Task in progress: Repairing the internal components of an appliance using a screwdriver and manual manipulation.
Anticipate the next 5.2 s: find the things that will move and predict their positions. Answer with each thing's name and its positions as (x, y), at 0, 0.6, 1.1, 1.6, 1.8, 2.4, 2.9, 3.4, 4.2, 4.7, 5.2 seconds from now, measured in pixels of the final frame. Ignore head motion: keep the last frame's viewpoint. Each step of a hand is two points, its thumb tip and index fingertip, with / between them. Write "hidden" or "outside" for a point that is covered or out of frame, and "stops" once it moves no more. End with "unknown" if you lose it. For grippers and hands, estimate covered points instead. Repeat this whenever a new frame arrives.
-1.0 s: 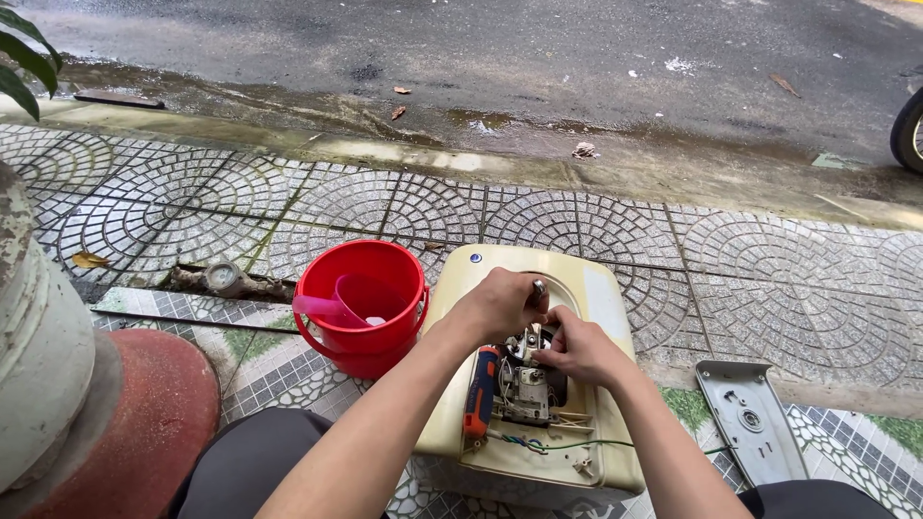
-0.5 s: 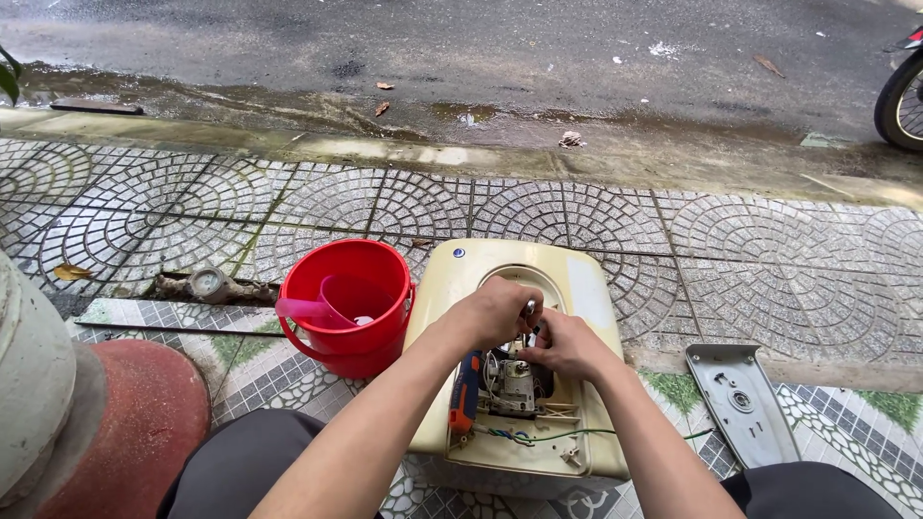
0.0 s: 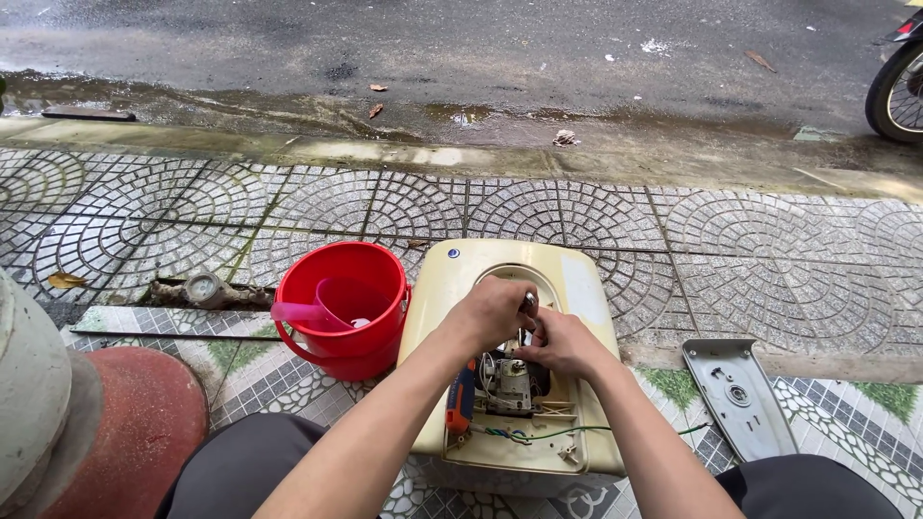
slim metal screwdriver: (526, 310) (520, 317) (523, 301) (523, 315) (530, 312) (519, 311) (526, 309) (510, 283) (520, 309) stops
left hand: (534, 319)/(529, 312) (519, 323)/(521, 327) (529, 313)/(529, 304) (523, 323)/(526, 327) (531, 318)/(530, 316) (523, 321)/(523, 319) (530, 317)/(527, 310) (520, 295)/(516, 287) (528, 318)/(526, 316) (530, 315)/(527, 308) (524, 325)/(522, 321)
right hand: (516, 356)/(528, 340) (518, 355)/(526, 337) (518, 355)/(523, 334) (515, 354)/(526, 337) (516, 355)/(529, 338) (513, 352)/(522, 332) (513, 351)/(526, 337) (515, 351)/(513, 314) (511, 353)/(524, 337) stops

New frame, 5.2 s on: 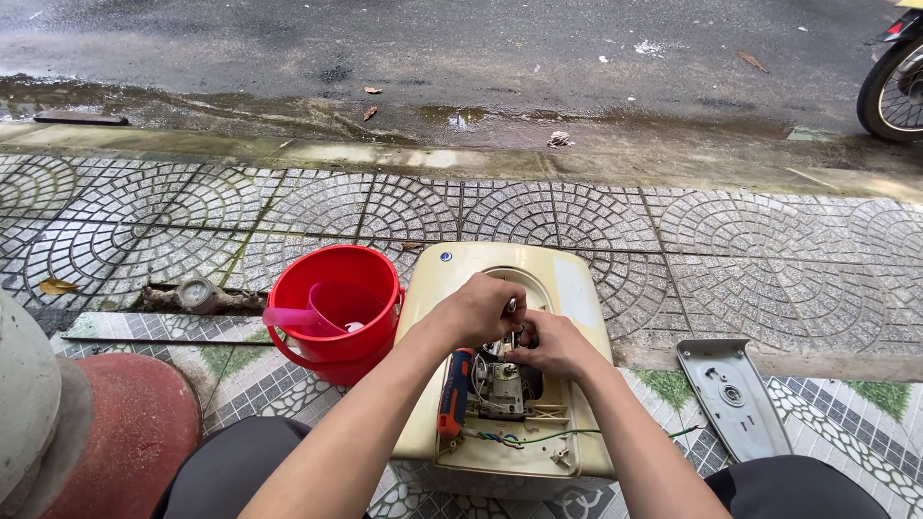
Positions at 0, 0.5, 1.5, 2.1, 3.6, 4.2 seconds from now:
slim metal screwdriver: (512, 316) (511, 307) (521, 323) (514, 293) (497, 291) (494, 287)
left hand: (517, 328)/(515, 323) (517, 320)/(515, 315) (523, 330)/(521, 325) (524, 303)/(519, 291) (509, 301)/(507, 289) (510, 294)/(506, 283)
right hand: (508, 357)/(516, 340) (509, 359)/(517, 342) (510, 357)/(523, 346) (508, 350)/(515, 328) (504, 352)/(508, 347) (498, 352)/(498, 346)

